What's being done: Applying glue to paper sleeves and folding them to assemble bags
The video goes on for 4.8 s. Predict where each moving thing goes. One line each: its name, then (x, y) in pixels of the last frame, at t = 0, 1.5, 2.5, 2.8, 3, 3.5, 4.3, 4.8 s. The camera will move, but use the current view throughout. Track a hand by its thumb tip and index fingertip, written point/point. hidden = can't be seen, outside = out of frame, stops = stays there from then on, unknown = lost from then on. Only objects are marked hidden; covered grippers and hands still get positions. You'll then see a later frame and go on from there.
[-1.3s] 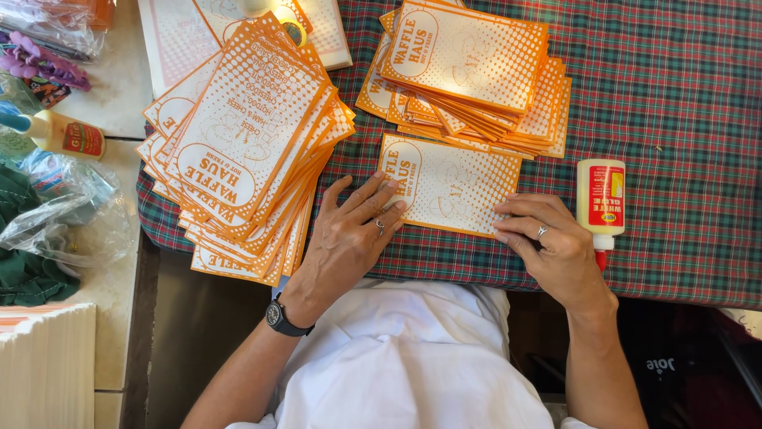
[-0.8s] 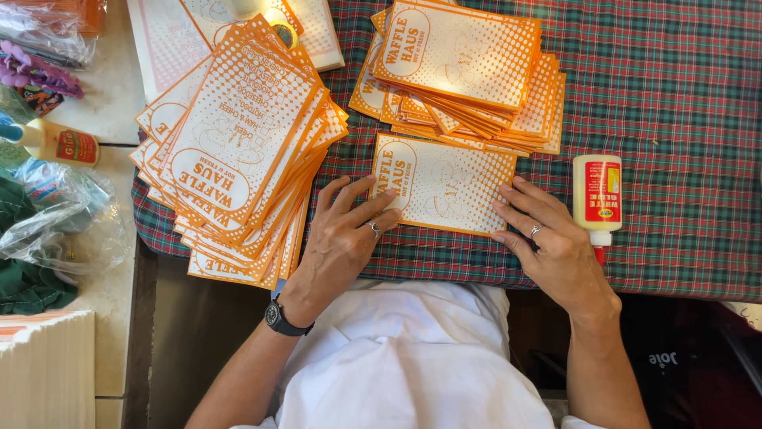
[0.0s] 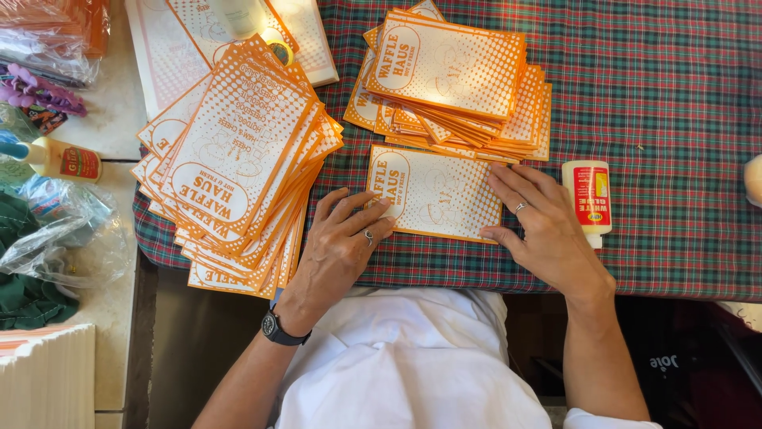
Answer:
white glue bottle with red nozzle: (588, 200) (588, 200) (588, 200) (588, 200) (588, 200) (588, 200) (631, 197) (570, 205)
orange and white paper sleeve: (435, 194) (446, 64) stops
orange and white paper sleeve: (239, 141) (433, 204) (442, 204) (440, 208) (442, 204) (444, 211) (435, 204) (431, 210)
orange and white paper sleeve: hidden hidden (286, 158) (248, 150) stops
left hand: (390, 226)/(395, 223) (459, 300)/(462, 202) (266, 128)/(229, 147) (336, 159)/(329, 153) (427, 248)/(446, 210) (423, 210)/(443, 196) (475, 224)/(468, 197) (480, 255)/(461, 193)
right hand: (482, 228)/(486, 178) (486, 136)/(488, 99) (480, 250)/(471, 244) (543, 231)/(527, 218) (535, 234)/(524, 217) (524, 239)/(492, 230) (615, 210)/(639, 188) (555, 210)/(582, 200)

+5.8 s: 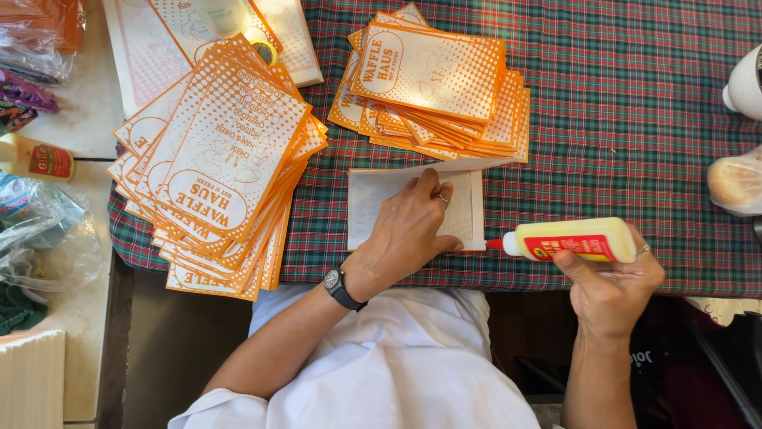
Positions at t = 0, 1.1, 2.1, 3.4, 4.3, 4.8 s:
white glue bottle with red nozzle: (569, 241) (421, 242) (575, 198) stops
orange and white paper sleeve: (417, 209) (416, 182) (418, 183) (419, 205) stops
left hand: (457, 253)/(442, 201) (424, 153)/(442, 193) (457, 226)/(450, 205) (380, 244)/(391, 234) stops
right hand: (559, 247)/(587, 236) (410, 262)/(430, 235) (497, 175)/(500, 125) (473, 246)/(468, 246) (472, 245)/(466, 247) (471, 239)/(469, 211)

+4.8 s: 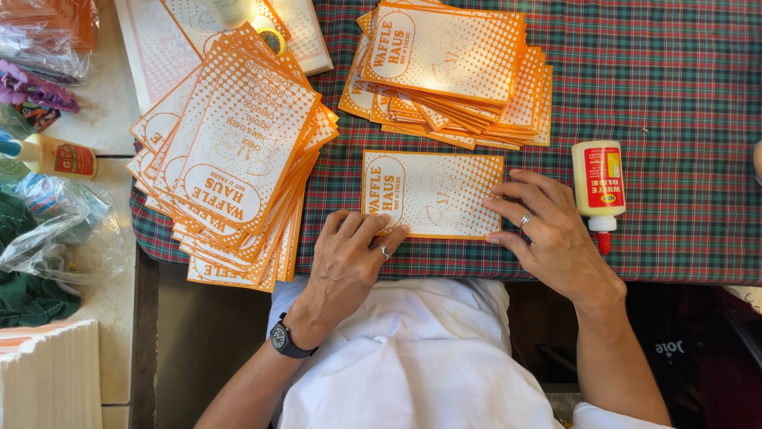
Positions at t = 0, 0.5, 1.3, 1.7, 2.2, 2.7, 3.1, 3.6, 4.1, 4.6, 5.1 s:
orange and white paper sleeve: (432, 195) (432, 194) (432, 195) (430, 195) (434, 196) (424, 199) (415, 200) (418, 208) (419, 235) (422, 244) (436, 47)
orange and white paper sleeve: (248, 139) (248, 139) (248, 139) (248, 139) (248, 139) (248, 139) (248, 139) (248, 139) (248, 139) (248, 139) (223, 126)
left hand: (392, 236)/(406, 230) (385, 235)/(401, 230) (394, 250)/(400, 231) (473, 222)/(471, 210) (399, 181)/(378, 147) (363, 193)/(351, 151) (340, 204)/(343, 158) (440, 305)/(445, 220) (429, 279)/(443, 245) (390, 263)/(411, 232) (163, 116)/(148, 100)
right hand: (488, 229)/(485, 200) (490, 235)/(488, 238) (494, 236)/(495, 173) (494, 242)/(491, 162) (493, 239)/(493, 164) (486, 240)/(486, 167) (488, 235)/(490, 165) (486, 229)/(489, 173) (482, 222)/(489, 173) (508, 207)/(490, 179) (460, 107)/(471, 56)

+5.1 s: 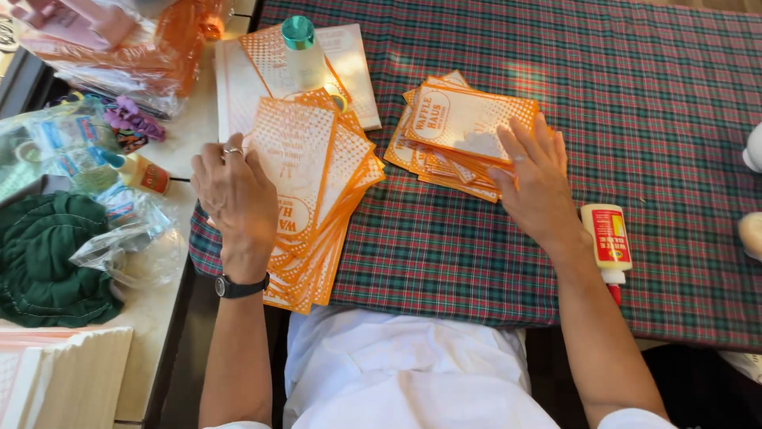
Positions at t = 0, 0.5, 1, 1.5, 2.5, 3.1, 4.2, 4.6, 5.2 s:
white glue bottle with red nozzle: (608, 241) (608, 241) (608, 241) (608, 241) (605, 238) (576, 207) (593, 274) (509, 279) (599, 248)
orange and white paper sleeve: (287, 168) (466, 254) (465, 259) (467, 250) (455, 244) (455, 243) (454, 241) (455, 237) (450, 245)
left hand: (247, 153)/(239, 140) (465, 277)/(466, 258) (476, 292)/(472, 268) (490, 261)/(495, 244) (500, 258)/(490, 228) (510, 275)/(492, 210) (498, 276)/(495, 208) (499, 227)/(495, 224) (492, 242)/(485, 253)
right hand: (490, 169)/(501, 132) (501, 293)/(492, 276) (550, 285)/(535, 268) (539, 282)/(522, 269) (601, 248)/(631, 231) (565, 213)/(595, 202) (588, 282)/(611, 271) (506, 294)/(533, 275) (604, 260)/(626, 228)

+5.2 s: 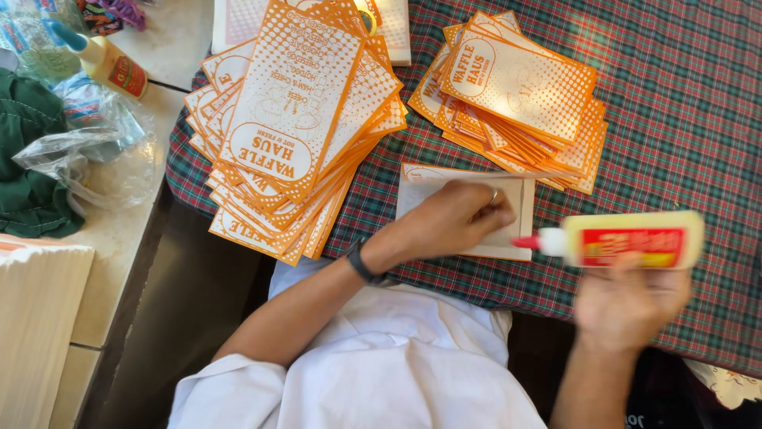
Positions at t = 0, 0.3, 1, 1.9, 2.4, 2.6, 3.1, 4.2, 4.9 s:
orange and white paper sleeve: (466, 211) (473, 210) (471, 206) (470, 207) (469, 207) (463, 207) (464, 207) (523, 80) (523, 80)
orange and white paper sleeve: (292, 99) (292, 99) (292, 99) (292, 99) (292, 99) (292, 99) (292, 99) (480, 208) (481, 209)
left hand: (511, 216)/(499, 226) (464, 279)/(465, 291) (428, 240)/(435, 235) (433, 247)/(433, 237) (470, 239)/(426, 245) (521, 234)/(519, 205) (394, 193)/(401, 150) (294, 75)/(309, 43) (499, 217)/(514, 201)
right hand: (630, 256)/(659, 226) (638, 229)/(655, 221) (516, 253)/(510, 251) (517, 252)/(513, 243) (516, 261)/(524, 185) (516, 262)/(525, 185) (516, 260)/(525, 184) (536, 257)/(531, 238) (554, 249)/(532, 241)

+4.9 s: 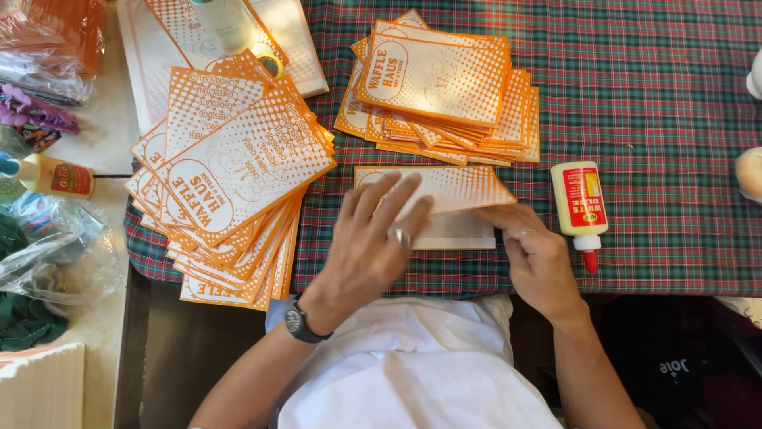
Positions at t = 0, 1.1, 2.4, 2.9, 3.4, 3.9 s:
white glue bottle with red nozzle: (580, 203) (564, 185) (567, 234) (468, 240) (474, 227) (577, 202)
orange and white paper sleeve: (429, 206) (424, 203) (423, 204) (426, 200) (421, 193) (422, 204)
left hand: (427, 217)/(434, 199) (475, 237)/(474, 169) (472, 242)/(474, 165) (470, 173)/(458, 205) (463, 160)/(464, 192) (408, 256)/(408, 254)
right hand: (506, 227)/(481, 226) (545, 193)/(582, 180) (552, 245)/(582, 231) (455, 255)/(488, 234) (463, 248)/(496, 215) (586, 194)/(608, 176)

